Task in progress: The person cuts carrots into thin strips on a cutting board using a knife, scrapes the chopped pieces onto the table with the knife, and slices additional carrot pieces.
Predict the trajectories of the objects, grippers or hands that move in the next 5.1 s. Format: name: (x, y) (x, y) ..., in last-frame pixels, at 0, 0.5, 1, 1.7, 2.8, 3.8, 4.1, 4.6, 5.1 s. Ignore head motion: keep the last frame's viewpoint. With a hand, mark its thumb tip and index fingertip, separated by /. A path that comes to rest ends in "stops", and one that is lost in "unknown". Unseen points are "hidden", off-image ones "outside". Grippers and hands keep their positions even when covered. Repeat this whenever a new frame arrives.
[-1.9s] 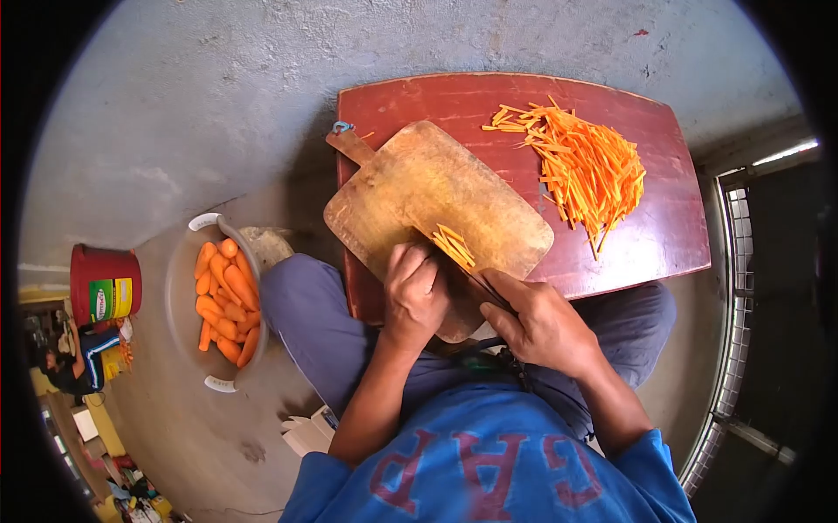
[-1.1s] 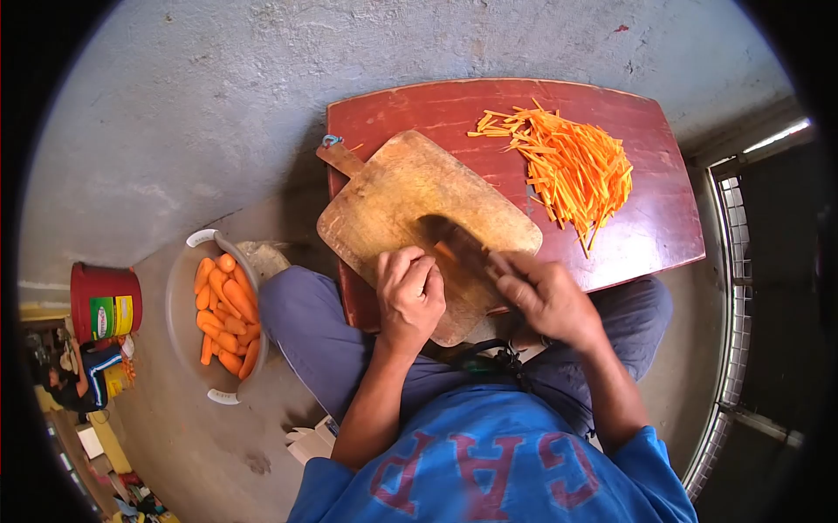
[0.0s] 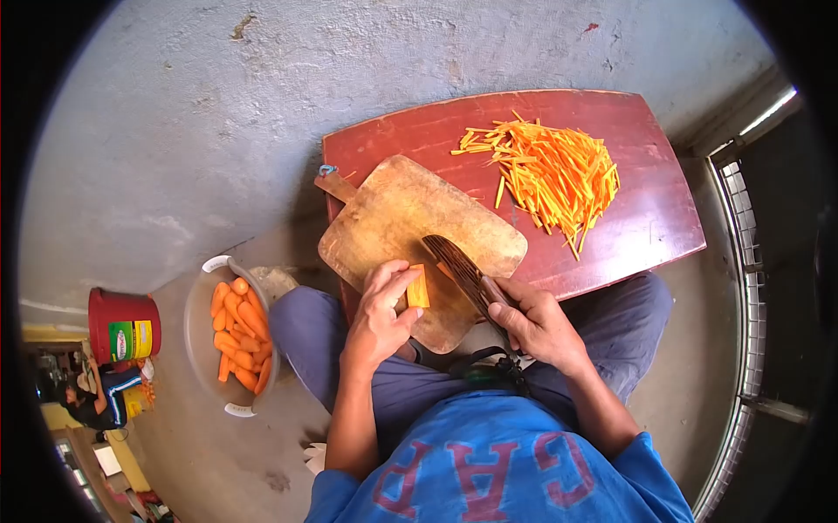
cleaver knife: (469, 276) (487, 266) (503, 271) (470, 309) (453, 295) (440, 287) (437, 288) (446, 298) (444, 300)
stack of carrot slices and strips: (416, 286) (444, 261) (421, 286) (444, 280) (447, 282) (442, 278) stops
left hand: (419, 309)/(420, 272) (462, 267)/(456, 255) (430, 301)/(432, 264) (447, 304)/(443, 275) (446, 302)/(445, 275) (435, 302)/(441, 281) (435, 303)/(439, 287) (429, 306)/(438, 290) (420, 309)/(434, 294)
right hand: (488, 307)/(479, 281) (515, 302)/(506, 275) (523, 291)/(514, 280) (494, 358)/(493, 315) (476, 343)/(482, 316) (460, 332)/(461, 304) (456, 330)/(458, 307) (467, 343)/(469, 316) (464, 341)/(465, 315)

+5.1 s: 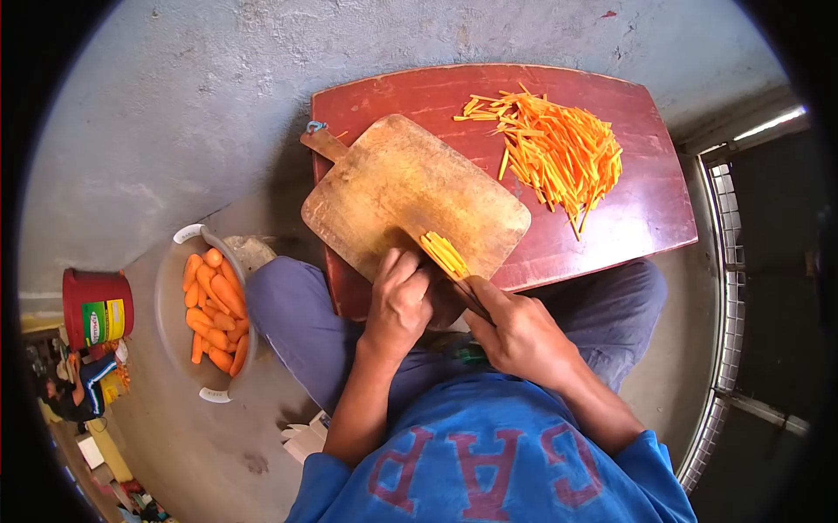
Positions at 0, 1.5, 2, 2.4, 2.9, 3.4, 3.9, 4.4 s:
cleaver knife: (449, 275) (454, 282) (440, 286) (452, 303) (450, 301) (442, 318) (543, 165) (531, 209)
stack of carrot slices and strips: (444, 255) (443, 253) (448, 256) (450, 256) (454, 257) (448, 254) (529, 166) hidden
left hand: (417, 284)/(434, 268) (427, 280)/(432, 269) (399, 256)/(392, 234) (440, 259)/(448, 212) (443, 245)/(451, 204) (427, 240)/(434, 226) (369, 230)/(362, 201) (365, 209)/(334, 169)
right hand: (470, 320)/(471, 292) (472, 332)/(474, 299) (480, 340)/(473, 295) (487, 347)/(472, 307) (485, 349)/(470, 308) (481, 368)/(475, 330) (562, 195)/(557, 185) (583, 210)/(554, 218)

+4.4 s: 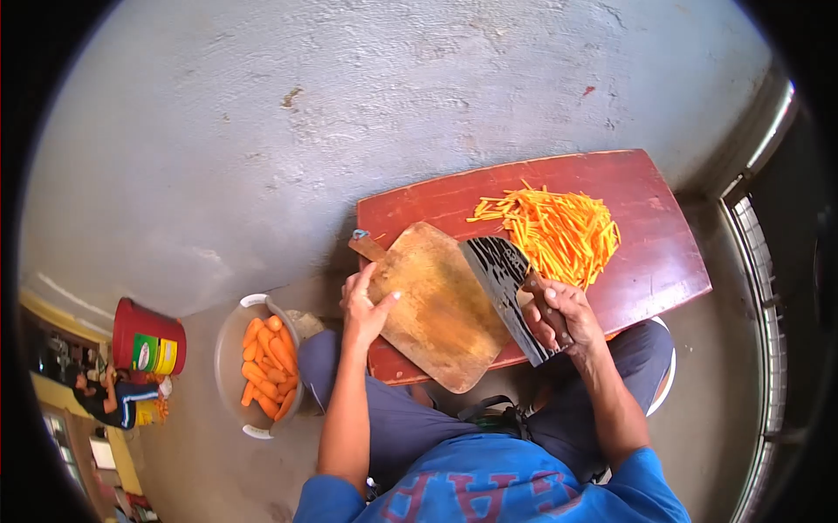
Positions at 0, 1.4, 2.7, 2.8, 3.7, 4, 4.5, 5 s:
cleaver knife: (511, 290) (488, 314) (472, 310) (473, 310) (477, 312) (476, 309) (477, 309) (490, 306)
tapered peeled carrot: hidden hidden hidden hidden (268, 341) (269, 341) (266, 351) (428, 309)
left hand: (397, 296)/(374, 264) (490, 238)/(481, 210) (401, 326)/(397, 317) (373, 327)/(368, 317) (288, 351)/(254, 337) (283, 346)/(256, 336) (266, 352)/(242, 344) (432, 321)/(421, 299)
right hand: (552, 285)/(533, 295) (495, 355)/(493, 326) (495, 348)/(493, 327) (496, 352)/(493, 326) (496, 353)/(493, 325) (495, 351)/(492, 325) (496, 353)/(493, 324) (511, 346)/(510, 317)

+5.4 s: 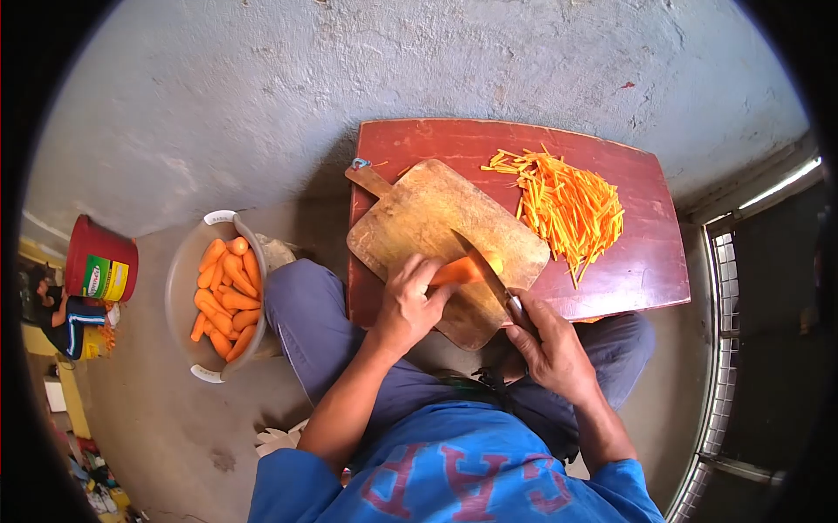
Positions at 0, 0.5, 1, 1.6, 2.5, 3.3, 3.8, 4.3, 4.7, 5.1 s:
cleaver knife: (491, 277) (486, 281) (482, 280) (463, 258) (500, 261) (484, 273) (478, 274) (476, 276) (476, 276) (508, 272)
tapered peeled carrot: (463, 269) (470, 271) (469, 268) (460, 258) (438, 267) (428, 234) stops
thick peeled carrot: (212, 254) (212, 254) (212, 254) (212, 254) (212, 254) (212, 254) (212, 254) (213, 253) (208, 264) (466, 293)
left hand: (453, 285)/(446, 262) (458, 289)/(455, 265) (456, 291)/(453, 263) (449, 282)/(440, 253) (449, 281)/(432, 232) (312, 224)/(294, 210) (207, 300)/(195, 284) (219, 261)/(210, 249) (199, 252)/(205, 247) (463, 305)/(461, 276)
right hand: (507, 331)/(512, 292) (507, 338)/(512, 295) (501, 331)/(504, 301) (482, 300)/(483, 278) (507, 314)/(513, 286) (489, 324)/(499, 294) (483, 326)/(496, 295) (484, 331)/(494, 298) (485, 332)/(494, 298) (518, 323)/(519, 302)

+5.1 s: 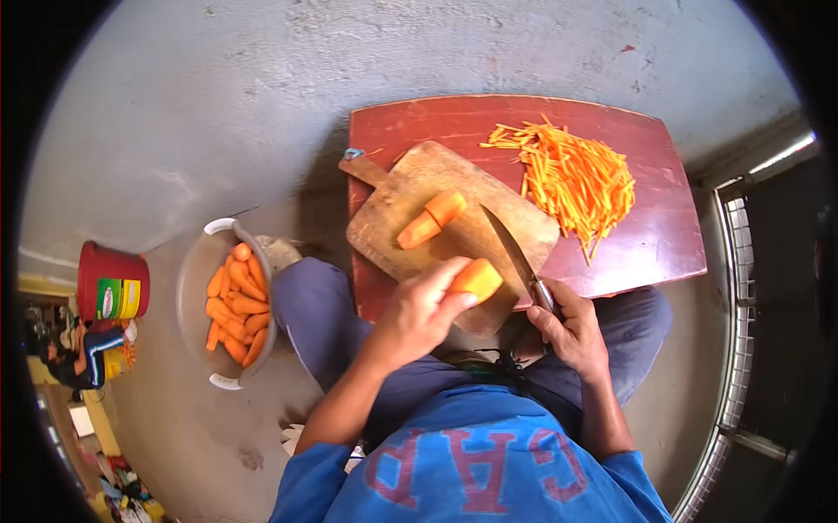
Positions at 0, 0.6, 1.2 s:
cleaver knife: (516, 256) (512, 288) (493, 275)
thick peeled carrot: (471, 282) (493, 255) (490, 252)
left hand: (469, 296)/(466, 264) (475, 285)/(483, 255) (470, 283)/(478, 257)
right hand: (529, 309)/(529, 287) (531, 339)/(533, 299) (514, 322)/(513, 296)

